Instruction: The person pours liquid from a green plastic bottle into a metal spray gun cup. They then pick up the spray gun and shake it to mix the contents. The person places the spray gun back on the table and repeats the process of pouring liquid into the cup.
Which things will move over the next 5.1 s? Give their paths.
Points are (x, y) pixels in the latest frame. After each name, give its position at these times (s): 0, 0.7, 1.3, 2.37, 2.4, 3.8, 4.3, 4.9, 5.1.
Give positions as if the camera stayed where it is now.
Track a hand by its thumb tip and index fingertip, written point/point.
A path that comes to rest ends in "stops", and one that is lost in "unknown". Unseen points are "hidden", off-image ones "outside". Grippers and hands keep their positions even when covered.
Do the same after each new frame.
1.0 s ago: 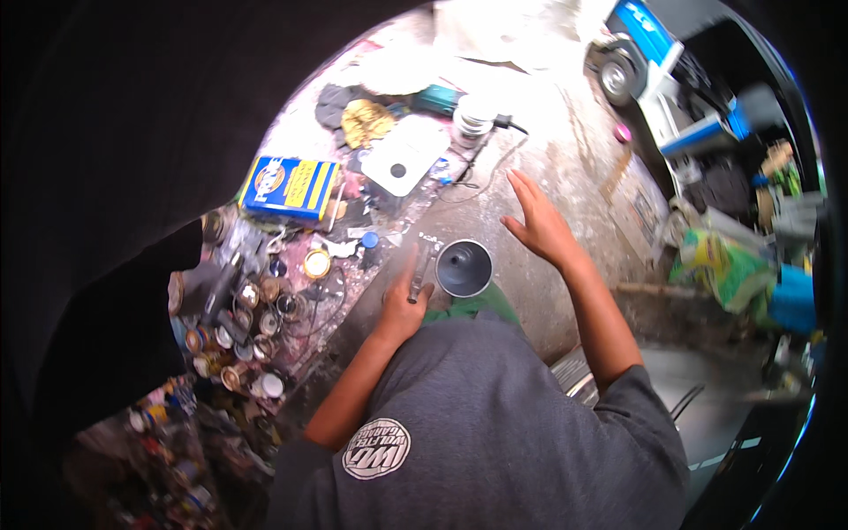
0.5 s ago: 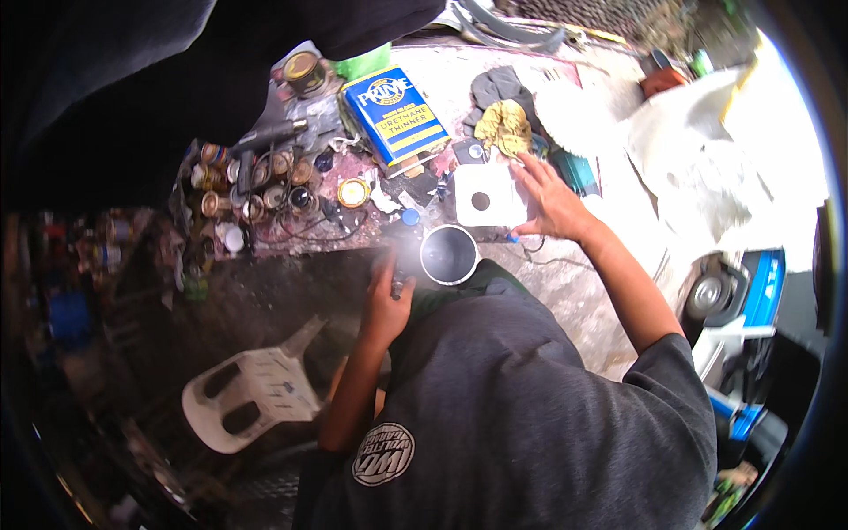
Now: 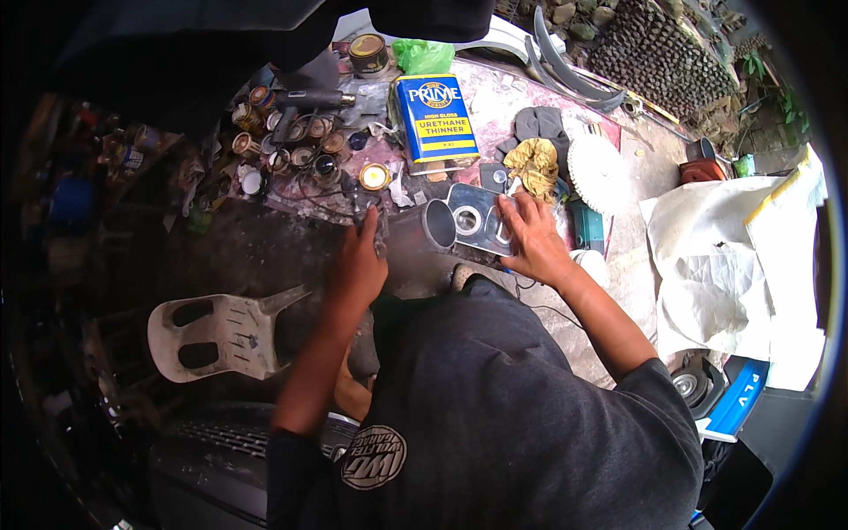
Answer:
spray gun with metal cup: (411, 229) (395, 226) (365, 229) (403, 233) (394, 228) (388, 249) (417, 227) (401, 220) (393, 218)
rectangular metal can with open silver top: (481, 219) (468, 227) (426, 229) (494, 216) (492, 216) (496, 218) (488, 216) (469, 224) (461, 223)
left hand: (379, 250)/(371, 210) (358, 233)/(360, 199) (329, 236)/(329, 205) (382, 258)/(363, 228) (378, 258)/(359, 229) (372, 275)/(350, 248) (384, 252)/(378, 212) (360, 226)/(370, 190) (357, 224)/(362, 192)
right hand: (506, 259)/(503, 196) (492, 264)/(488, 202) (448, 259)/(438, 202) (524, 257)/(528, 194) (524, 257)/(528, 194) (517, 260)/(532, 195) (518, 259)/(522, 196) (496, 263)/(496, 200) (487, 263)/(486, 198)

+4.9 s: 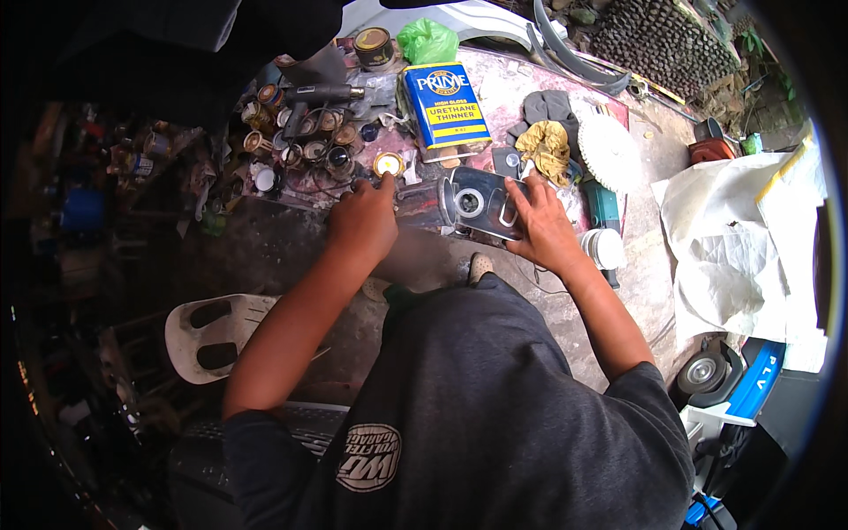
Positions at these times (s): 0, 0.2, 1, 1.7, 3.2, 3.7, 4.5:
spray gun with metal cup: (417, 204) (410, 203) (375, 215) (393, 208) (252, 280) (251, 284) (200, 257)
rectangular metal can with open silver top: (485, 204) (478, 203) (444, 205) (522, 198) stops
small clear plastic bottle with blue cap: (432, 209) (432, 209) (432, 209) (432, 209) (449, 193) (543, 186) (321, 203)
left hand: (377, 211)/(384, 176) (373, 210)/(376, 179) (343, 233)/(342, 198) (396, 247)/(374, 223) (257, 298)/(253, 287) (256, 304)/(254, 296) (199, 270)/(197, 268)
right hand: (514, 243)/(510, 179) (505, 243)/(500, 178) (464, 237)/(452, 174) (537, 244)/(547, 179) (460, 197)/(455, 188) (536, 202)/(547, 189) (320, 210)/(325, 195)

